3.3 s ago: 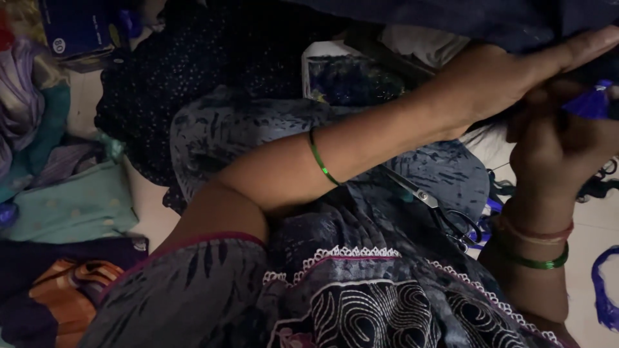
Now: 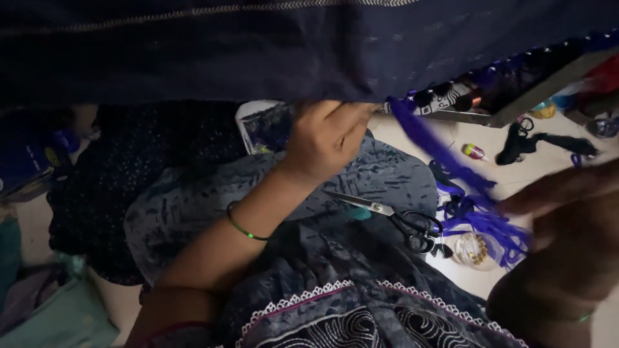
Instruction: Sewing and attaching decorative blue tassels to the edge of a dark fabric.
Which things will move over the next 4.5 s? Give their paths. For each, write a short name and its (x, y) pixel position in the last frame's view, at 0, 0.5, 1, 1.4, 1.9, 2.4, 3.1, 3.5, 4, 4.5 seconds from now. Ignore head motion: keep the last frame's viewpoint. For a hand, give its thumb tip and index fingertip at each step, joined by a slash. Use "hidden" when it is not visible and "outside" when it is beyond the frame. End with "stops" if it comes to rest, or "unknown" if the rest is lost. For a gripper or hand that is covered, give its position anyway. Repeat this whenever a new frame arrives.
teal plastic comb: (359, 214) (359, 214) (359, 214) (394, 184) (453, 136) (471, 134) (442, 136) (423, 134) (404, 109) (326, 223)
blue silk thread tassel: (435, 147) (372, 102) (373, 110) (361, 94) (372, 99) (378, 108) (376, 111) (379, 101) (368, 116) (380, 97)
left hand: (367, 110)/(378, 97) (366, 104)/(381, 99) (377, 74)/(373, 80) (382, 67)/(371, 74) (390, 64)/(396, 79) (391, 77)/(396, 91) (388, 77)/(393, 90) (394, 73)/(396, 81) (391, 75)/(391, 87) (385, 78)/(396, 75)
right hand: (553, 206)/(542, 217) (413, 90)/(386, 87) (381, 96)/(381, 94) (362, 210)/(354, 201) (433, 152)/(454, 117) (431, 133)/(412, 119) (428, 140)/(404, 130) (429, 126)/(424, 116) (433, 128)/(405, 107) (357, 210)/(357, 198)

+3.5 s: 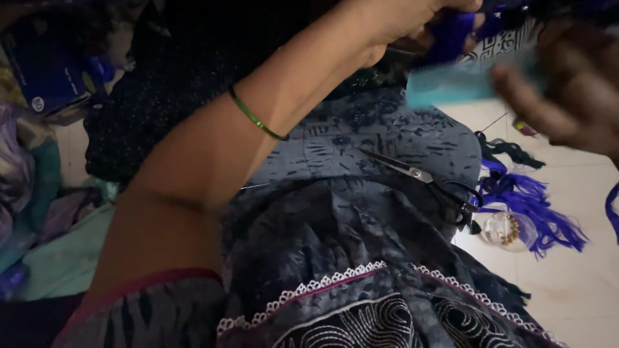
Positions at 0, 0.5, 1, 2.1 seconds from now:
teal plastic comb: (513, 75) (490, 43) (362, 180) (368, 142)
blue silk thread tassel: (449, 39) (429, 60) (449, 35) (462, 3)
left hand: outside/(475, 14) (471, 3)/(466, 22) (463, 7)/(475, 7) (461, 11)/(456, 10)
right hand: (511, 72)/(507, 59) (511, 77)/(483, 47) (395, 171)/(397, 158) (467, 1)/(451, 18)

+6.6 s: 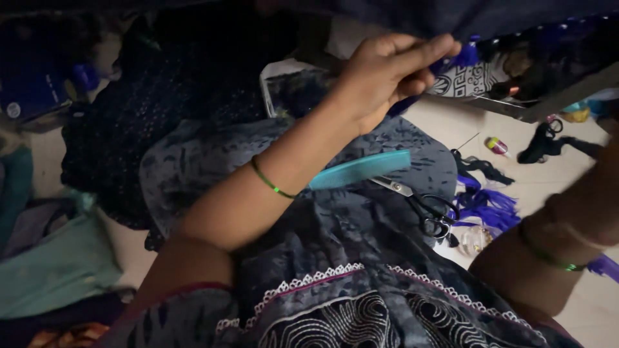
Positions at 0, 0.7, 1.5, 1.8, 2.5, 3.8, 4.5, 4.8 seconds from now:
blue silk thread tassel: (416, 89) (423, 85) (407, 105) (403, 101) (399, 67) (404, 110) (388, 84) (401, 81)
thin light binding thread: hidden (410, 120) (470, 58) hidden hidden hidden hidden hidden
left hand: (439, 47)/(452, 52) (442, 50)/(451, 61) (449, 80)/(429, 91) (435, 67)/(433, 83) (425, 63)/(415, 53) (428, 77)/(430, 79) (415, 79)/(410, 71) (431, 77)/(432, 63)
right hand: (605, 76)/(600, 75) (421, 105)/(460, 86) (504, 49)/(509, 40) (454, 56)/(431, 44) (438, 9)/outside (466, 54)/(477, 43) (424, 58)/(423, 46) (443, 46)/(436, 34)

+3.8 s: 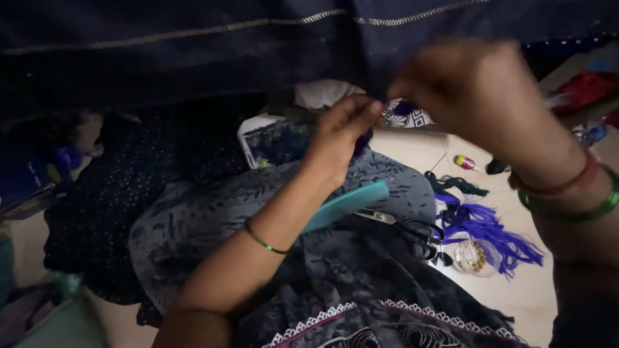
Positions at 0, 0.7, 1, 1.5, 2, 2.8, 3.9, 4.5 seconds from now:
blue silk thread tassel: (364, 138) (344, 118) (354, 114) (372, 107) (383, 129) (376, 121) hidden hidden
left hand: (378, 108)/(381, 109) (366, 112)/(361, 105) (378, 109)/(375, 98) (376, 110)/(366, 106) (385, 116)/(372, 113) (360, 99)/(352, 94) (386, 114)/(381, 112) (370, 110)/(365, 109)
right hand: (400, 89)/(407, 79) (368, 95)/(364, 86) (377, 86)/(370, 78) (390, 96)/(387, 99) (387, 99)/(388, 108) (385, 106)/(392, 111) (404, 102)/(406, 83) (387, 104)/(382, 97)

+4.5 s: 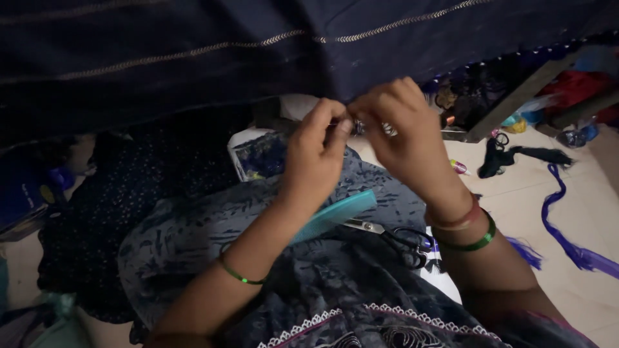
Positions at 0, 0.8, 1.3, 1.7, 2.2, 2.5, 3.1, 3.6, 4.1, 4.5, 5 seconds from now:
blue silk thread tassel: hidden hidden hidden hidden (360, 147) (357, 135) (359, 129) (356, 140) (356, 140) (356, 140) (337, 128)
left hand: (350, 120)/(345, 120) (357, 129)/(354, 128) (345, 121)/(344, 122) (340, 124)/(335, 121) (353, 127)/(353, 128) (355, 131)/(354, 131) (357, 141)/(356, 138) (366, 156)/(360, 147) (352, 139)/(350, 132) (344, 108)/(336, 113) (356, 124)/(354, 116)
right hand: (364, 114)/(357, 108) (366, 115)/(361, 115) (356, 120)/(357, 99) (357, 120)/(349, 112) (362, 129)/(364, 122) (367, 124)/(363, 105) (370, 100)/(370, 100) (369, 132)/(374, 132) (382, 127)/(378, 120) (390, 131)/(366, 126) (370, 134)/(371, 126)

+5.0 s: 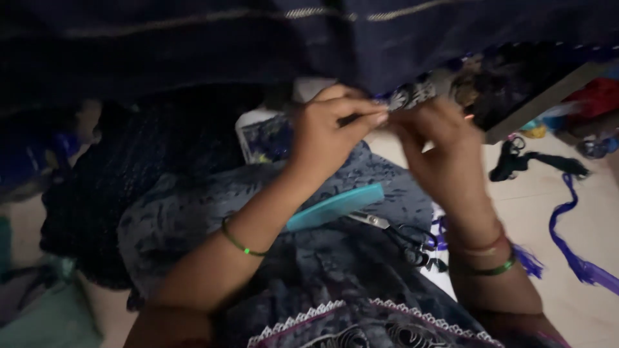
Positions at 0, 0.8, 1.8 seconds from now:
blue silk thread tassel: (363, 114) hidden (345, 122)
thin light binding thread: (387, 109) (367, 113) (379, 110)
left hand: (379, 113)/(377, 105) (360, 103)/(353, 99) (375, 118)/(372, 109)
right hand: (393, 125)/(395, 117) (392, 103)/(372, 96) (384, 122)/(394, 100)

